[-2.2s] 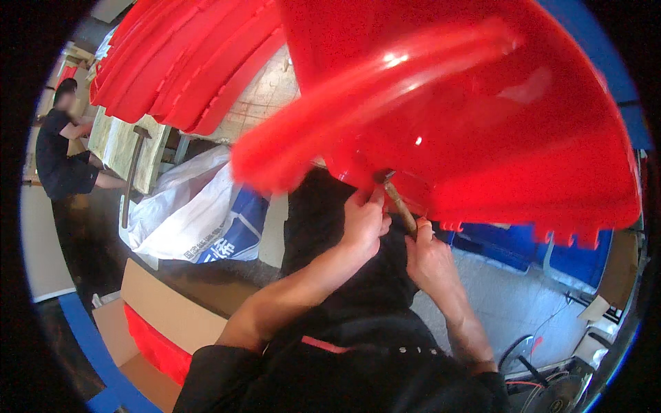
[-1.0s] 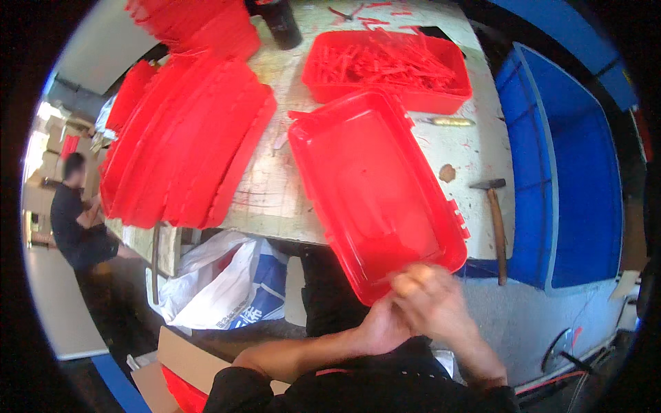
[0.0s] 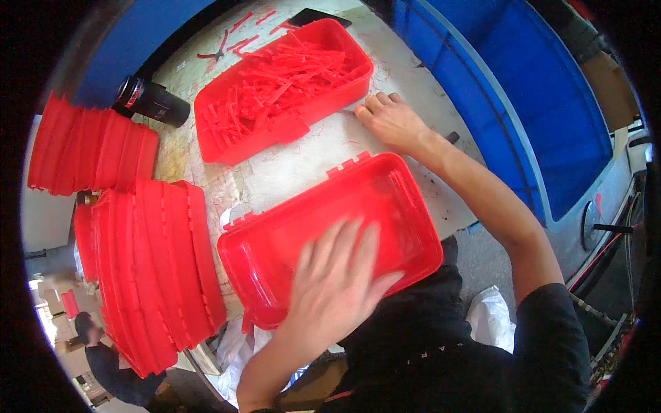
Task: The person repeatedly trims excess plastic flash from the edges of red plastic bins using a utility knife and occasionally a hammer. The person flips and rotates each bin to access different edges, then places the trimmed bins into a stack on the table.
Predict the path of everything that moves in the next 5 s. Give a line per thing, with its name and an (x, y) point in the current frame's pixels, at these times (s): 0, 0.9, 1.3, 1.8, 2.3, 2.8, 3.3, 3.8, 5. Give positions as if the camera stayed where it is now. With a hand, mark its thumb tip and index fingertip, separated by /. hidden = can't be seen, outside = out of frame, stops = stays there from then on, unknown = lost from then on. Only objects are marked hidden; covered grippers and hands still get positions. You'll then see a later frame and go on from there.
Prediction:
red plastic toolbox lid: (330, 235) (355, 236) (359, 234) (362, 236) (314, 248) (345, 267) (348, 268) (345, 264) (326, 213)
yellow utility knife: (353, 113) (416, 188) (417, 186) (434, 227) (439, 244) (373, 172) (411, 191) (384, 169) (418, 177)
left hand: (387, 273)/(364, 234) (375, 172)/(360, 166) (382, 168)/(363, 166) (379, 167)/(360, 163) (283, 153)/(268, 151) (334, 170)/(322, 173) (334, 167)/(326, 167) (324, 167)/(314, 167) (336, 159)/(311, 149)
right hand: (368, 115)/(361, 109) (412, 188)/(411, 206) (413, 189)/(413, 206) (431, 233)/(431, 245) (437, 239)/(437, 246) (383, 169)/(394, 171) (424, 188)/(434, 190) (393, 187)/(400, 166) (415, 172)/(409, 188)

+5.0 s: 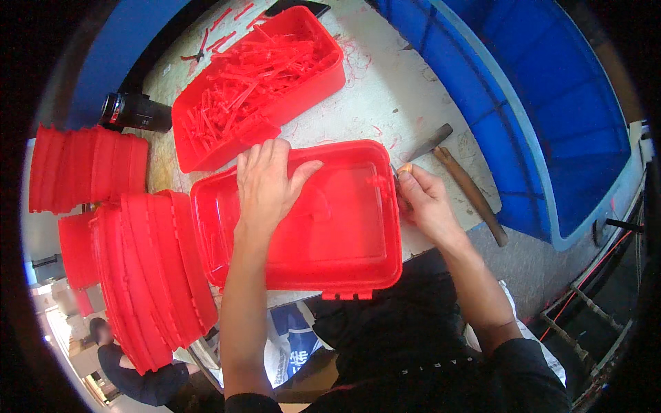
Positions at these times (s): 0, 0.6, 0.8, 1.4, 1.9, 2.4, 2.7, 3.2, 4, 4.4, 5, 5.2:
red plastic toolbox lid: (302, 219) (306, 215) (306, 215) (311, 215) (315, 214) (312, 210) (303, 205) (232, 182) (314, 248) (353, 253) (371, 227) (329, 239)
yellow utility knife: (399, 181) (406, 234) (399, 299) (415, 168) (422, 218) (424, 241) (464, 196) (425, 184) hidden hidden hidden hidden
left hand: (311, 161)/(284, 151) (310, 153)/(280, 150) (312, 154)/(280, 151) (319, 149)/(289, 141) (319, 146)/(291, 132) (315, 147)/(289, 139) (313, 149)/(285, 144) (200, 272)/(175, 220) (262, 269)/(236, 232) (288, 234)/(262, 207) (276, 350)/(278, 349) (266, 326)/(265, 325)
right hand: (399, 173)/(392, 191) (408, 232)/(404, 243) (405, 296)/(404, 298) (417, 169)/(424, 171) (432, 222)/(437, 224) (410, 254)/(429, 227) (450, 193)/(455, 191) (428, 199)/(431, 176) (342, 261)/(306, 233) (271, 166)/(239, 158) (378, 164)/(380, 123) (346, 180)/(322, 158)

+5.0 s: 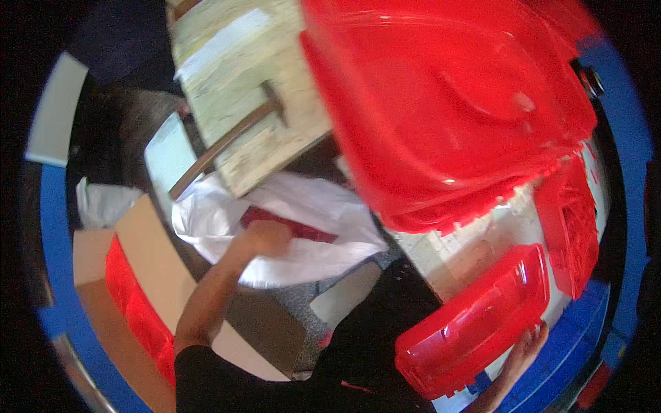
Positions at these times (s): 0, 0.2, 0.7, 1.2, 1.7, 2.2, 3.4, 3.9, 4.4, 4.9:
red plastic toolbox lid: (475, 322) (481, 310) (507, 320) (503, 331) (507, 380) (479, 295) (497, 290) (509, 303) (510, 340) (483, 328)
red plastic carry handle: hidden hidden (277, 228) (489, 409) (488, 385) (485, 396) (534, 328) (526, 333) (522, 356) (505, 351)
left hand: (280, 249)/(278, 246) (282, 205)/(279, 200) (257, 243)/(259, 225) (428, 347)/(453, 326) (459, 381)/(479, 371) (530, 244)/(519, 246) (434, 348)/(438, 346) (504, 251)/(492, 229) (537, 297)/(535, 277) (539, 286)/(524, 269)
right hand: (528, 328)/(544, 321) (527, 320)/(542, 307) (454, 382)/(467, 374) (479, 405)/(483, 398) (482, 389)/(483, 384) (489, 397)/(489, 390) (529, 332)/(532, 323) (528, 332)/(528, 324) (531, 348)/(525, 344) (510, 341)/(508, 336)

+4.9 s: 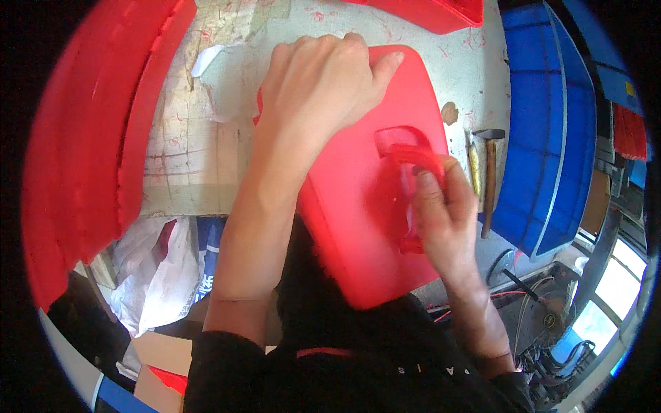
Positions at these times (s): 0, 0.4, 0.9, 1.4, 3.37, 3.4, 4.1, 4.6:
red plastic toolbox lid: (367, 181) (360, 174) (359, 181) (350, 199) (324, 184) (324, 184) (331, 164) (420, 313)
yellow utility knife: (474, 165) (474, 165) (474, 165) (474, 165) (475, 164) (472, 168) (495, 229) (551, 255)
red plastic carry handle: (426, 191) (419, 184) (413, 177) (402, 205) (356, 176) (356, 177) (334, 198) hidden
left hand: (388, 60)/(342, 64) (394, 57)/(349, 53) (375, 47)/(332, 46) (396, 72)/(356, 55) (237, 224)/(260, 207) (242, 230)/(270, 208) (255, 229)/(282, 189) (433, 359)/(426, 286)
right hand: (420, 172)/(413, 164) (413, 157)/(405, 158) (408, 144)/(397, 147) (403, 179)/(393, 172) (467, 178)/(475, 168) (466, 180)/(473, 170) (485, 230)/(473, 223) (511, 288)/(526, 257)

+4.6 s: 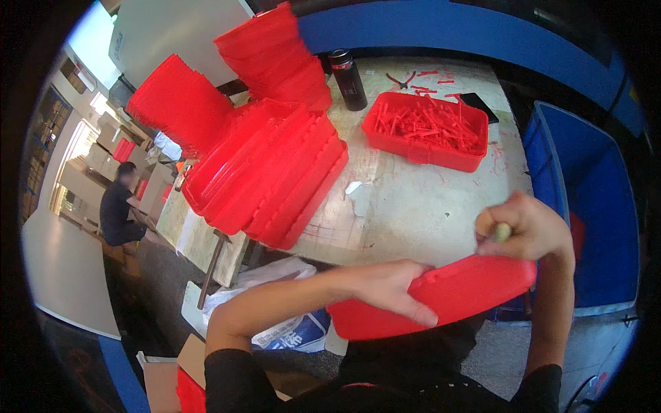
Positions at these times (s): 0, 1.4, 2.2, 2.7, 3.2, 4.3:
red plastic toolbox lid: (434, 297) (389, 266) (195, 95) (233, 151) (238, 145) (238, 145)
yellow utility knife: (497, 234) (432, 299) (460, 224) (503, 206) stops
red plastic toolbox lid: (576, 235) (576, 235) (576, 235) (576, 235) (557, 229) (582, 136)
left hand: (439, 327)/(443, 293) (367, 282)/(372, 266) (206, 66)/(208, 52) (254, 136)/(239, 137) (226, 123)/(221, 109) (429, 212)/(439, 200)
right hand: (477, 260)/(483, 242) (434, 303)/(440, 308) (460, 237)/(464, 219) (578, 271)/(579, 262) (543, 219)/(543, 210) (591, 186)/(626, 138)

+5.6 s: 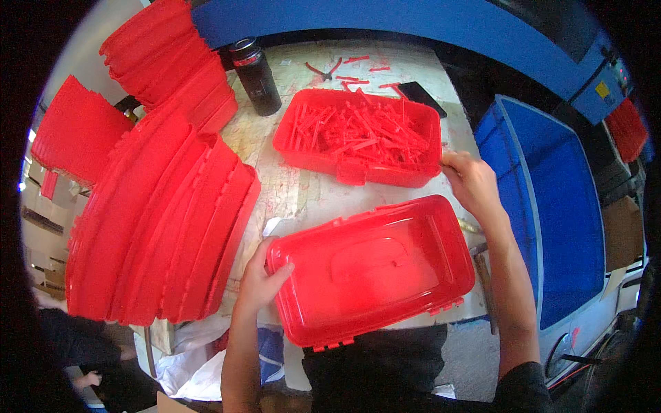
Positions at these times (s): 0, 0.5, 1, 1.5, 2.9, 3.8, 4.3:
red plastic toolbox lid: (372, 271) (380, 293) (379, 289) (378, 287) (378, 287) (336, 336) (333, 333)
thin red plastic strap: hidden (395, 146) (442, 107) (420, 286) (447, 324) (388, 266) (384, 255)
left hand: (289, 265)/(286, 242) (301, 271)/(292, 243) (294, 284)/(297, 271) (391, 309)/(395, 310) (449, 294)/(460, 274) (366, 258)/(374, 241) (363, 252)/(362, 242)
right hand: (444, 174)/(441, 165) (399, 147)/(398, 139) (447, 94)/(442, 95) (431, 287)/(430, 276) (453, 339)/(450, 330) (400, 282)/(403, 270) (399, 273)/(400, 263)

